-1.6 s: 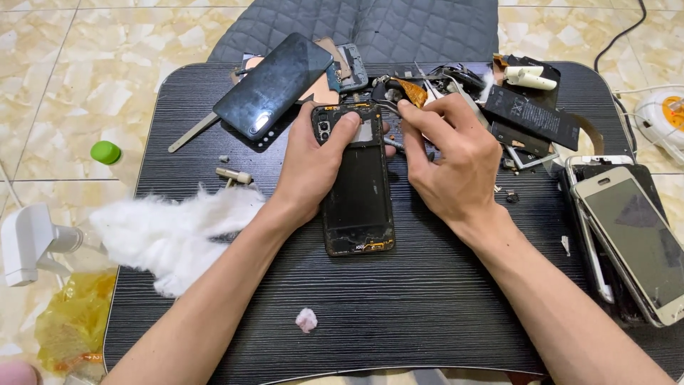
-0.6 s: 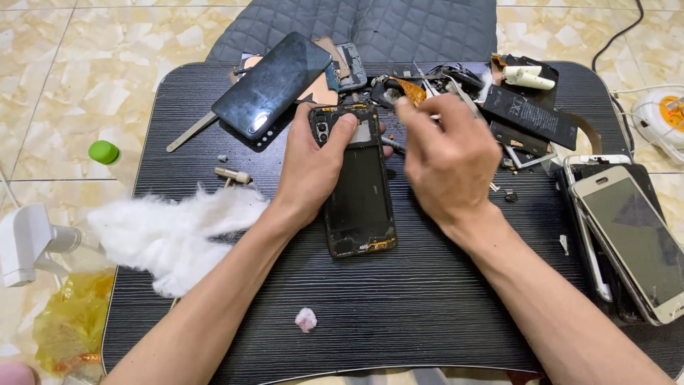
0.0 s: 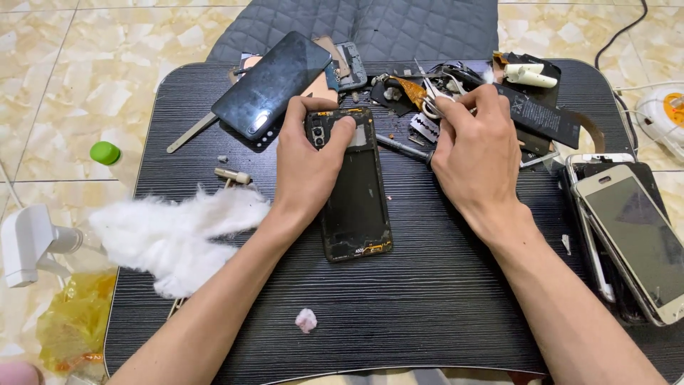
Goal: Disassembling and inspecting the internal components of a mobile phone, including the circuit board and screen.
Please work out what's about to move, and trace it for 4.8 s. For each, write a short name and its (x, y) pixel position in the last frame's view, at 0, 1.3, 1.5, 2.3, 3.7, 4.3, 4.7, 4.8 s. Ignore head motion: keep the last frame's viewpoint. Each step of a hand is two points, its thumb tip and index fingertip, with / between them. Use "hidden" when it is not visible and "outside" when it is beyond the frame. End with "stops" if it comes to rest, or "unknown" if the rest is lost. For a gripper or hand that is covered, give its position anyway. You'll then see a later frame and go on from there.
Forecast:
black phone with its back removed: (352, 185) (358, 195) stops
gray precision screwdriver: (415, 153) (429, 108) (429, 108) (463, 129) (438, 103) (426, 100) (412, 92) (407, 92)
left hand: (349, 124)/(335, 109) (357, 134)/(340, 124) (358, 140)/(342, 129) (416, 99)/(414, 98) (369, 105)/(373, 89) (358, 103)/(366, 95) (359, 123)/(359, 117) (359, 123)/(360, 117)
right hand: (449, 120)/(438, 105) (429, 106)/(430, 97) (434, 104)/(432, 94) (424, 112)/(425, 94) (448, 97)/(446, 89) (435, 88)/(433, 76) (413, 84)/(447, 35) (404, 84)/(434, 35)

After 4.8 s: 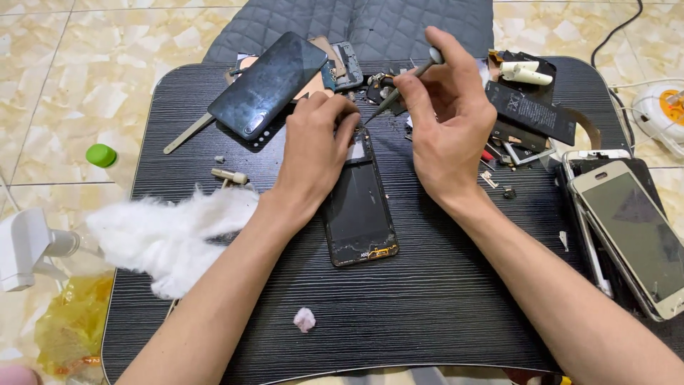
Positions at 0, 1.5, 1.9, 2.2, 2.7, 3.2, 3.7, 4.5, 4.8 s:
gray precision screwdriver: (402, 89) (379, 82) (379, 82) (375, 84) (383, 84) (372, 88) stops
right hand: (399, 81)/(428, 32) (366, 93)/(388, 27) (370, 95)/(393, 23) (360, 95)/(384, 21) (379, 99)/(404, 21) (363, 101)/(381, 26) (362, 105)/(390, 26) stops

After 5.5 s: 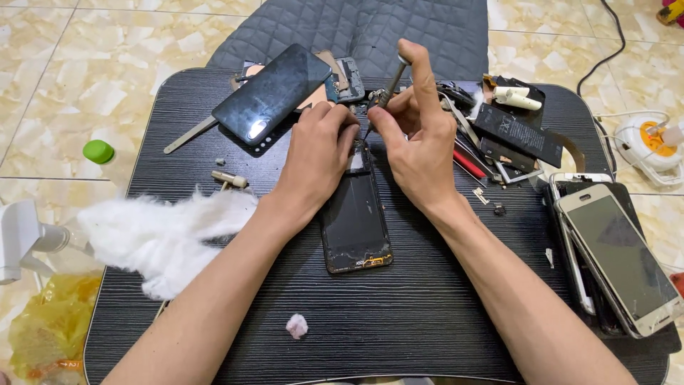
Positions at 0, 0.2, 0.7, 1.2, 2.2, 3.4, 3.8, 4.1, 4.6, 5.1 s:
black phone with its back removed: (353, 206) (353, 206) (350, 208) (350, 207) (361, 205) (353, 122) (355, 126) (362, 137) (354, 139) (353, 141)
gray precision screwdriver: (384, 101) (385, 101) (382, 102) (381, 100) (433, 102) (429, 175) (429, 175) (428, 175) (424, 165) (424, 164)
left hand: (354, 131)/(353, 125) (354, 131)/(354, 127) (353, 131)/(353, 125) (352, 131)/(353, 125) (367, 164)/(351, 133) (299, 87)/(301, 85) (373, 128)/(351, 97) (384, 169)/(372, 93) (386, 162)/(349, 101) (387, 159)/(339, 110)
right hand: (375, 114)/(408, 44) (380, 116)/(412, 43) (373, 114)/(402, 45) (366, 116)/(403, 45) (415, 110)/(479, 54) (429, 112)/(414, 122) (430, 111)/(415, 117) (424, 112)/(410, 123) (418, 119)/(398, 110) (416, 123)/(396, 111)

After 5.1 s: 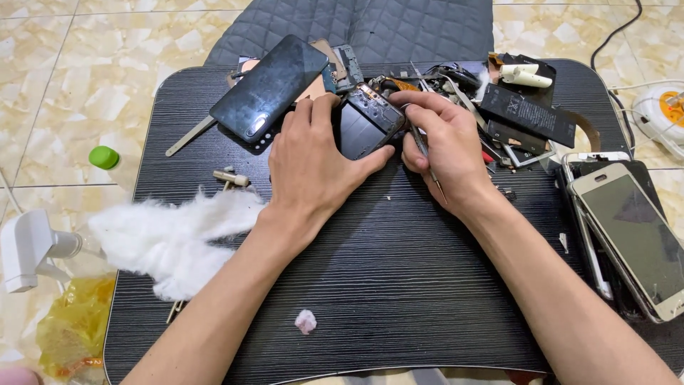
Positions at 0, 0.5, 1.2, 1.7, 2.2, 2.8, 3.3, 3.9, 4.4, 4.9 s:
black phone with its back removed: (348, 133) (348, 133) (349, 122) (343, 80) (324, 79) (329, 82) (315, 83) (313, 82) (328, 92) (332, 90)
gray precision screwdriver: (423, 152) (423, 155) (431, 165) (417, 192) (405, 155) (414, 158) (410, 154) (409, 150) (405, 156) (406, 161)
left hand: (384, 150)/(333, 102) (383, 158)/(342, 95) (387, 139)/(352, 85) (334, 100)/(313, 109) (349, 82)/(317, 91) (332, 80)/(323, 85) (338, 92)/(301, 83) (335, 93)/(298, 83) (340, 85)/(318, 83) (317, 98)/(356, 87)
right hand: (412, 110)/(391, 99) (405, 107)/(390, 102) (421, 97)/(410, 107) (401, 119)/(415, 106) (343, 156)/(360, 132) (364, 135)/(363, 120) (377, 138)/(365, 125) (377, 138)/(364, 123) (347, 142)/(346, 115) (345, 172)/(345, 128)

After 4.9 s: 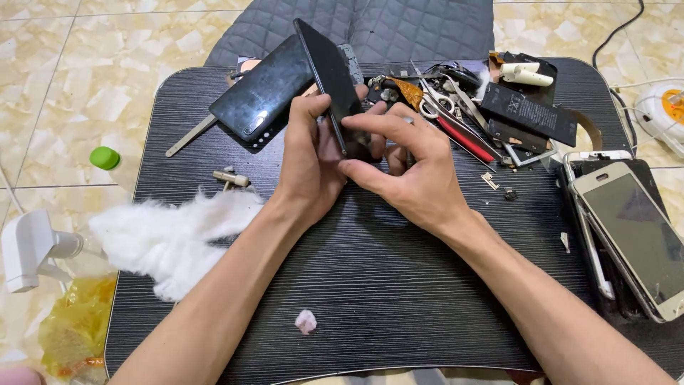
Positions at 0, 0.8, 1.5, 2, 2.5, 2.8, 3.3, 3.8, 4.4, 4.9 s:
black phone with its back removed: (333, 90) (325, 85) (321, 85) (325, 88) (320, 85) (315, 88) (320, 84) (317, 87) stops
double-edged razor blade: hidden hidden (422, 126) (422, 126) (422, 126) (422, 126) (422, 126) (422, 126) (421, 128) (409, 136)
left hand: (318, 98)/(358, 86) (282, 79)/(340, 69) (284, 80)/(334, 72) (288, 83)/(328, 73) (270, 72)/(324, 74) (272, 76)/(332, 75) (303, 82)/(333, 90) (320, 96)/(330, 88) (308, 85)/(308, 87) (308, 83)/(309, 89)
right hand: (347, 172)/(346, 128) (399, 135)/(390, 114) (374, 159)/(370, 142) (379, 152)/(378, 119) (371, 136)/(374, 114) (374, 138)/(374, 118) (406, 122)/(410, 121) (441, 115)/(452, 101) (428, 136)/(410, 118) (418, 139)/(416, 133)

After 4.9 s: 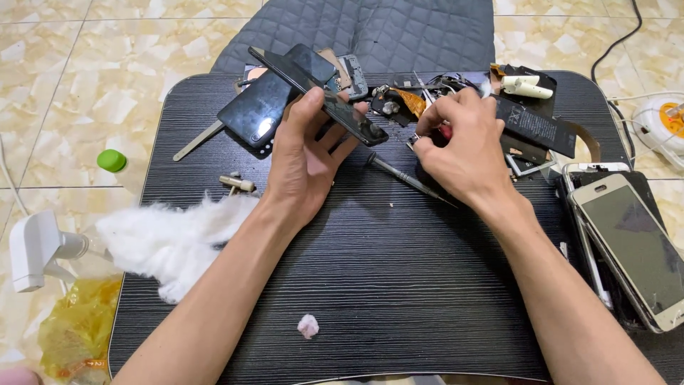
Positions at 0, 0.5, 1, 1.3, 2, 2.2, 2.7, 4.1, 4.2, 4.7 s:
black phone with its back removed: (318, 93) (314, 94) (310, 93) (310, 93) (311, 94) (310, 95) (308, 96) (375, 133) stops
double-edged razor blade: (414, 142) hidden hidden hidden hidden hidden hidden (416, 140) (414, 138) (397, 112)
left hand: (315, 90)/(315, 95) (329, 93)/(314, 88) (330, 98)/(317, 80) (327, 105)/(318, 80) (332, 109)/(316, 80) (331, 109)/(315, 79) (325, 105)/(307, 80) (369, 146)/(399, 120) (372, 153)/(400, 127) (370, 146)/(397, 123)
right hand: (422, 146)/(420, 139) (388, 131)/(402, 113) (378, 144)/(388, 130) (380, 151)/(387, 139) (383, 151)/(387, 142) (379, 150)/(387, 144) (389, 149)/(382, 133) (417, 115)/(433, 96) (417, 113)/(432, 95) (410, 121)/(404, 113)

